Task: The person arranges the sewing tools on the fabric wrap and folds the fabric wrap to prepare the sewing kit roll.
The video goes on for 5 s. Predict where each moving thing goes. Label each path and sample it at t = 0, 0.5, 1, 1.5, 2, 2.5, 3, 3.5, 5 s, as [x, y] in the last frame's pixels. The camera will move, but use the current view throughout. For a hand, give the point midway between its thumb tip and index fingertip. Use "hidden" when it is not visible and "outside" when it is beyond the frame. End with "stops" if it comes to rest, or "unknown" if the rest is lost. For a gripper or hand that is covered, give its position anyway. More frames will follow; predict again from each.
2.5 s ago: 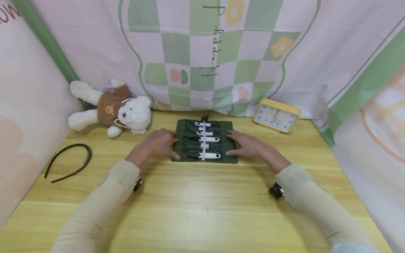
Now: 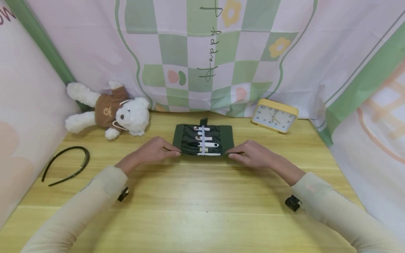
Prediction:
left hand: [189, 155] [189, 144] [192, 140] [205, 149] [206, 151] [206, 152] [206, 151] [204, 150] [207, 146]
right hand: [236, 156] [237, 147] [236, 146] [236, 146] [225, 151] [223, 154] [222, 152] [222, 150] [219, 147]

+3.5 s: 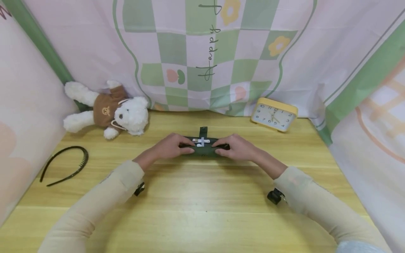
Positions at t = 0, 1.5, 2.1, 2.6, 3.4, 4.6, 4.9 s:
right hand: [222, 150] [218, 146] [219, 146] [218, 136] [214, 128] [212, 133] [212, 137]

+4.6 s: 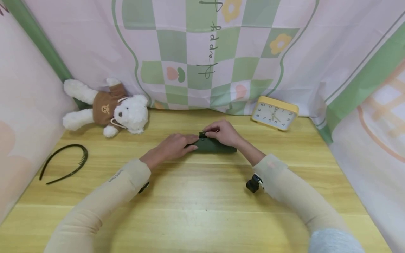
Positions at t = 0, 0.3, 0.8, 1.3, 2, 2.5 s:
right hand: [212, 132] [212, 136] [211, 142] [213, 144] stops

